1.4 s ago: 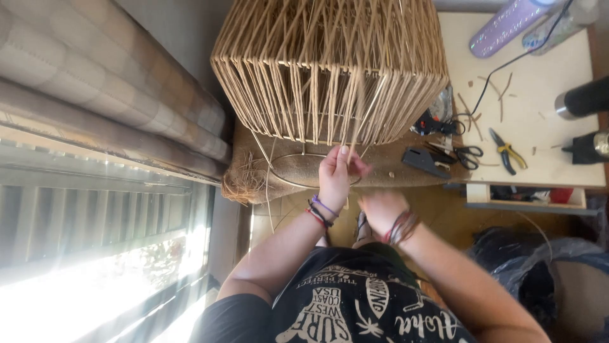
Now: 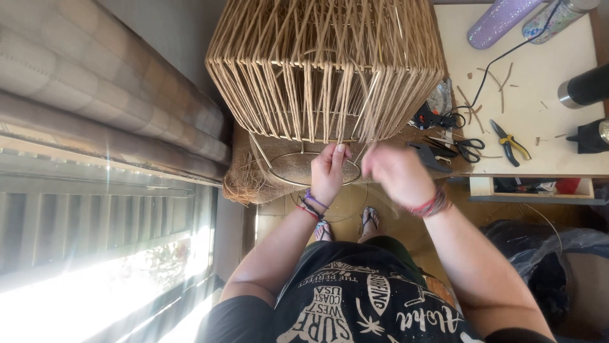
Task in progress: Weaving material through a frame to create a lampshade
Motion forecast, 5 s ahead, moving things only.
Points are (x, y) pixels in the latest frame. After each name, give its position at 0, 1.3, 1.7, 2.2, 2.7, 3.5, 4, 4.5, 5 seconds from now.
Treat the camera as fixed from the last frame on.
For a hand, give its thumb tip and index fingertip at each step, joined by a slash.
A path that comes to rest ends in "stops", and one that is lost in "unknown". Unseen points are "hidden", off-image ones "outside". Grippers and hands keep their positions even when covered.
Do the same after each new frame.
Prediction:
woven lampshade on a wire frame: (325, 74) (331, 77) (335, 71) (338, 57) (328, 50) (319, 49) (318, 47) (321, 64) (331, 61)
long tan paper cord strand: (369, 138) (347, 159) (340, 150) (341, 154) (352, 92) (365, 51) (369, 19) (406, 111) (385, 134)
left hand: (339, 144)/(349, 158) (343, 151)/(339, 158) (338, 152)/(343, 150) (318, 95)/(318, 95) (368, 77)/(366, 62) (353, 97)/(337, 50) (343, 121)/(357, 128) (339, 135)/(345, 156) (345, 137)/(357, 140)
right hand: (366, 163)/(362, 169) (368, 179)/(355, 171) (345, 148)/(353, 141) (347, 146)/(357, 150) (346, 148)/(346, 144) (362, 45)/(366, 45) (364, 3)/(363, 16) (358, 150)/(348, 164) (373, 175)/(377, 194)

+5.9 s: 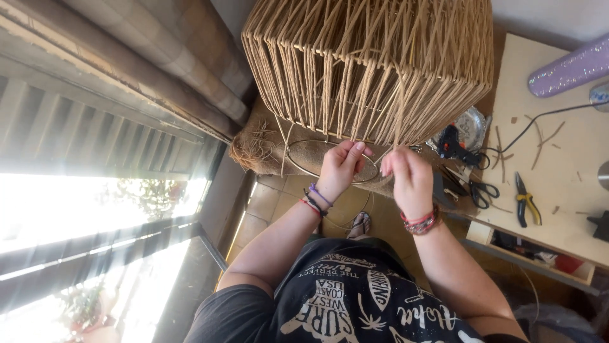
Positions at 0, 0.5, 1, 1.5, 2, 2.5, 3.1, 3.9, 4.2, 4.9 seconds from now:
long tan paper cord strand: (397, 133) (381, 133) (378, 149) (382, 155) (383, 165) (418, 211) (374, 152) (422, 118) (405, 172) (411, 154)
right hand: (397, 150)/(390, 173) (380, 151)/(389, 122) (370, 181)/(379, 159) (373, 182)/(375, 167) (368, 189)/(376, 176) (352, 235)/(362, 242) (359, 220)/(368, 226) (431, 114)/(407, 101) (371, 220)/(368, 216) (385, 170)/(387, 138)

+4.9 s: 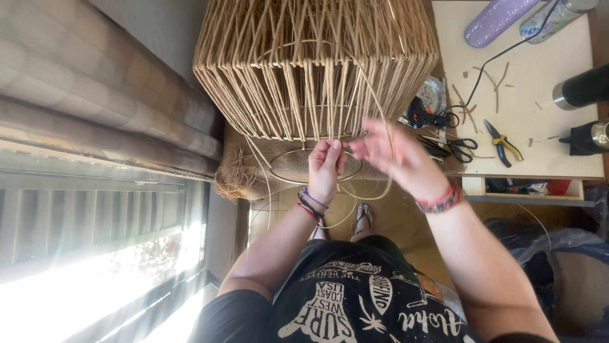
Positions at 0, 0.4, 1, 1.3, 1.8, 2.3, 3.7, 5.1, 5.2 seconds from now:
long tan paper cord strand: (387, 133) (359, 169) (362, 154) (357, 98) (375, 160) (364, 133) (356, 145) (341, 148) (337, 147)
left hand: (336, 141)/(344, 143) (325, 141)/(335, 144) (328, 143)/(332, 144) (327, 142)/(333, 144) (334, 142)/(336, 142) (330, 145)/(331, 146) (335, 144)/(340, 145) (340, 147)/(330, 159) (335, 146)/(326, 162)
right hand: (369, 156)/(360, 126) (364, 205)/(370, 213) (354, 209)/(355, 207) (368, 96)/(343, 108) (365, 97)/(341, 96) (376, 127)/(349, 113) (361, 171)/(363, 177) (325, 100)/(328, 35) (318, 98)/(321, 36)

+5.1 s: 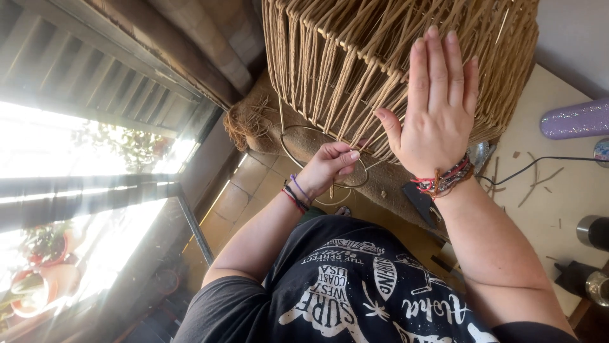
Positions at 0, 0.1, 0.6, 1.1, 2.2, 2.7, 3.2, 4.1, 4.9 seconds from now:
woven lampshade on a wire frame: (390, 65) (385, 61) (382, 65) (387, 48) (377, 53) (371, 42) (371, 55) (376, 64) (385, 66)
long tan paper cord strand: (360, 157) (356, 154) (338, 137) (401, 56) (434, 58) (427, 28) (438, 42) (374, 159) (514, 142)
left hand: (358, 156)/(343, 161) (355, 152)/(337, 162) (339, 124)/(334, 124) (408, 59)/(412, 44) (351, 144)/(358, 144) (357, 129)/(354, 151) (353, 136)/(348, 154) (361, 137)/(365, 144) (355, 150)/(347, 151)
right hand: (372, 109)/(417, 44) (367, 102)/(410, 40) (434, 59)/outside (422, 74)/(439, 11) (423, 36)/(431, 51) (413, 8)/(425, 28) (399, 45)/(385, 56) (354, 175)/(343, 180) (508, 152)/(478, 146)

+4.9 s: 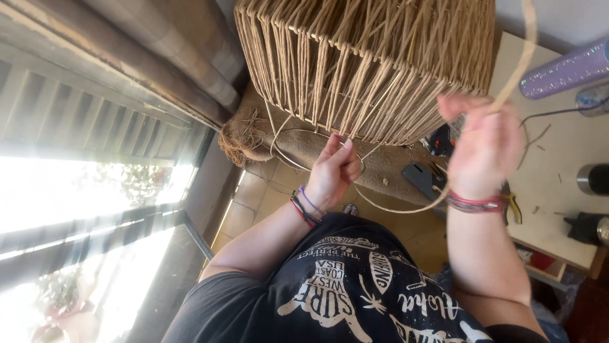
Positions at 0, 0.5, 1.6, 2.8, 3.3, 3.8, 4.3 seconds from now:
long tan paper cord strand: (497, 105) (412, 82) (416, 81) (371, 152) (411, 130) (378, 168) (407, 177)
left hand: (350, 143)/(342, 145) (353, 143)/(349, 144) (355, 143)/(361, 156) (359, 139)/(358, 155) (357, 138)/(358, 152) (356, 138)/(356, 155) (360, 141)/(359, 159)
right hand: (492, 113)/(465, 114) (412, 107)/(400, 117) (410, 104)/(399, 113) (363, 176)/(364, 181) (410, 157)/(412, 128) (409, 185)/(410, 143) (354, 218)/(368, 195)

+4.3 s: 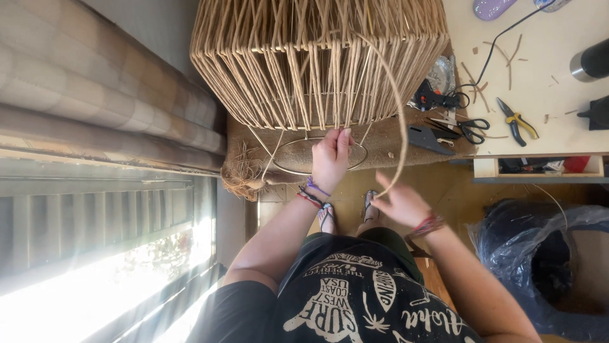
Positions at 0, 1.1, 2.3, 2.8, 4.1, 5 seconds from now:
long tan paper cord strand: (403, 143) (392, 128) (377, 131) (370, 146) (371, 125) (416, 126)
bundle of tan paper cord: (242, 175) (242, 175) (242, 175) (242, 175) (246, 169) (250, 161)
right hand: (372, 202)/(377, 175) (386, 144)/(379, 166) (399, 153)/(378, 150) (368, 185)/(376, 187) (361, 137)/(371, 149) (368, 182)/(368, 170)

